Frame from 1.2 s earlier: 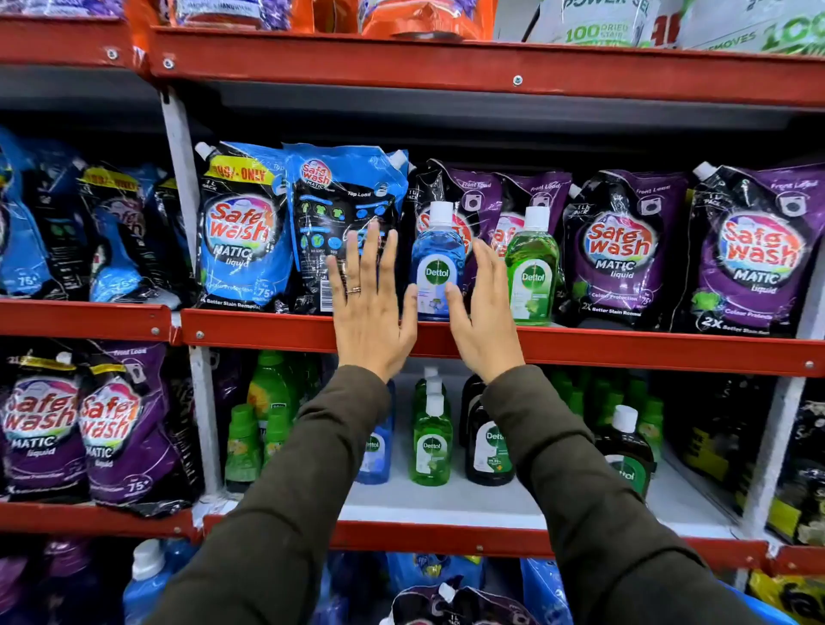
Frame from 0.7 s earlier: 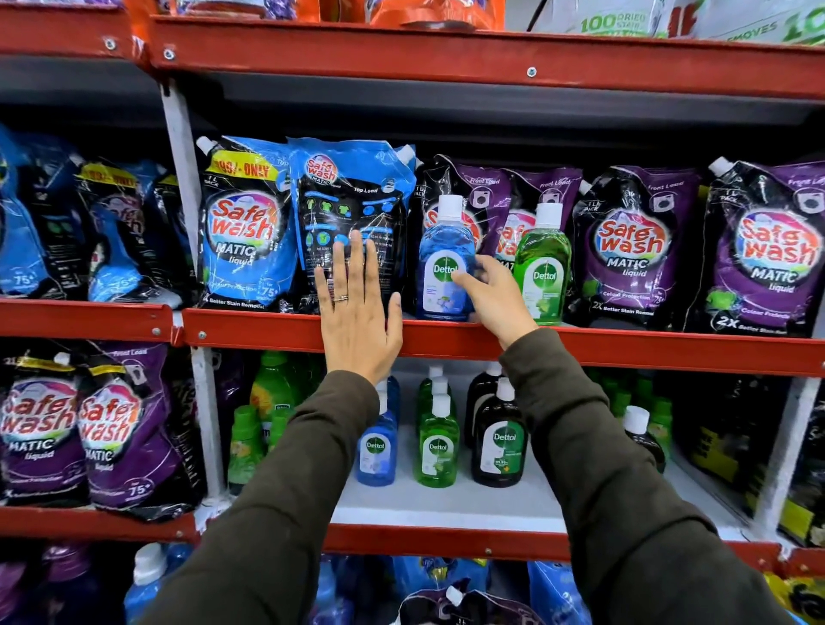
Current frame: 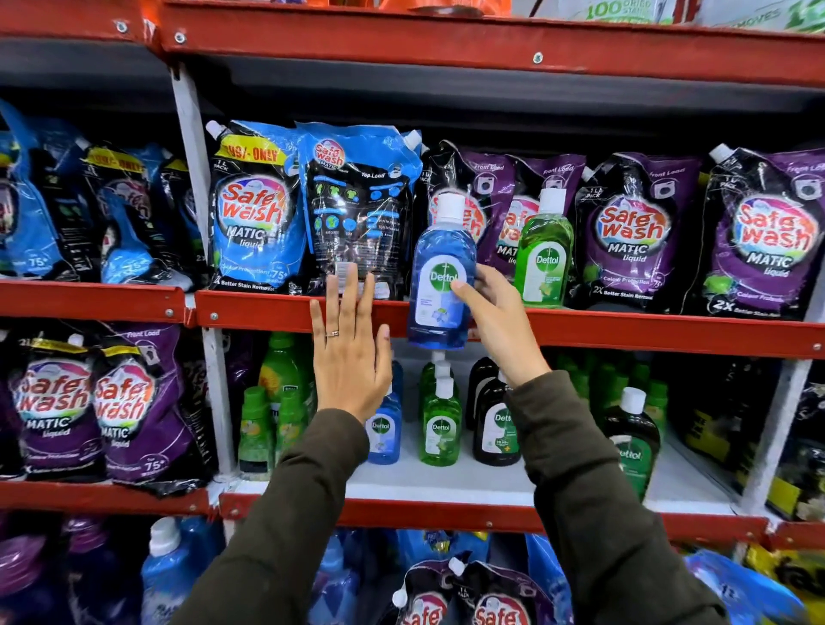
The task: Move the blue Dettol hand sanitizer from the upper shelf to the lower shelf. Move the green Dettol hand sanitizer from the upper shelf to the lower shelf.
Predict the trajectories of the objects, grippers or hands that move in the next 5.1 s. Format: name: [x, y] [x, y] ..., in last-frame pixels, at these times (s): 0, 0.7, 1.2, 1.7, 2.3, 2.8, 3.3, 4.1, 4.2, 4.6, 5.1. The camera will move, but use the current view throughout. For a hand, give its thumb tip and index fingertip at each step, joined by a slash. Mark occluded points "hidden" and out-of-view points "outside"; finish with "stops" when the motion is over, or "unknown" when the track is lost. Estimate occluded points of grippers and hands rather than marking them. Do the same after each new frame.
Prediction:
blue Dettol bottle: [442, 280] [389, 434] [379, 447] stops
green Dettol bottle: [545, 254] [545, 254] [545, 254] [545, 254] [545, 254] [544, 255] [552, 231] [491, 405] [482, 429] [459, 446] [448, 447]
left hand: [379, 324]/[362, 276] [365, 483]/[342, 447] [366, 490]/[338, 452] [365, 488]/[339, 449] [466, 364]/[443, 314] [475, 319]/[453, 270] [474, 320]/[453, 271] [441, 459]/[424, 411] [440, 483]/[423, 435] [447, 518]/[422, 473] [447, 520]/[421, 473]
right hand: [452, 277]/[456, 265] [402, 444]/[406, 429] [389, 454]/[396, 436] [397, 453]/[407, 432] [515, 343]/[529, 317] [547, 266]/[559, 249] [560, 239]/[572, 222] [499, 415]/[508, 387] [490, 438]/[500, 409] [467, 455]/[477, 432] [456, 455]/[465, 433]

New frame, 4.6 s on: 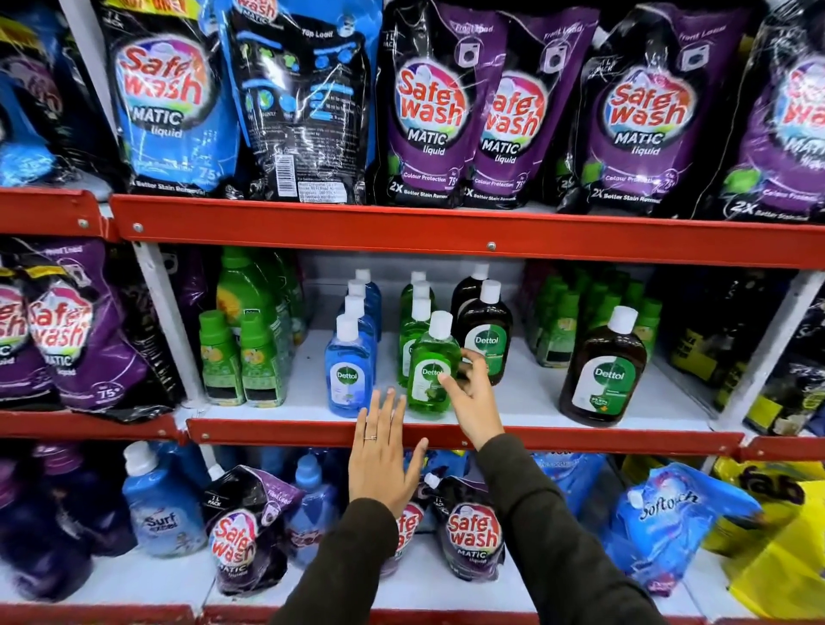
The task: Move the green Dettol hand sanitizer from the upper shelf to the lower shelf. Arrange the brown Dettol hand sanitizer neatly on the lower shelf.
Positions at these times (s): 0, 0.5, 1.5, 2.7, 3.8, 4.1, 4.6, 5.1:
green Dettol bottle: [433, 369] [423, 369] [426, 370] [426, 370] [426, 370] [426, 370] [424, 373] [416, 372]
brown Dettol bottle: [605, 372] [605, 372] [607, 372] [498, 365] stops
left hand: [421, 438]/[396, 396] [421, 440]/[395, 395] [426, 438]/[394, 397] [439, 437]/[417, 392] [446, 388]/[428, 355] [406, 368]/[388, 348] [410, 368]/[398, 343] [341, 375]/[330, 349]
right hand: [442, 377]/[454, 355] [431, 378]/[442, 356] [600, 390]/[626, 368] [499, 388]/[512, 359] [533, 389]/[518, 374] [454, 381]/[454, 359] [447, 371]/[441, 350] [428, 382]/[413, 370]

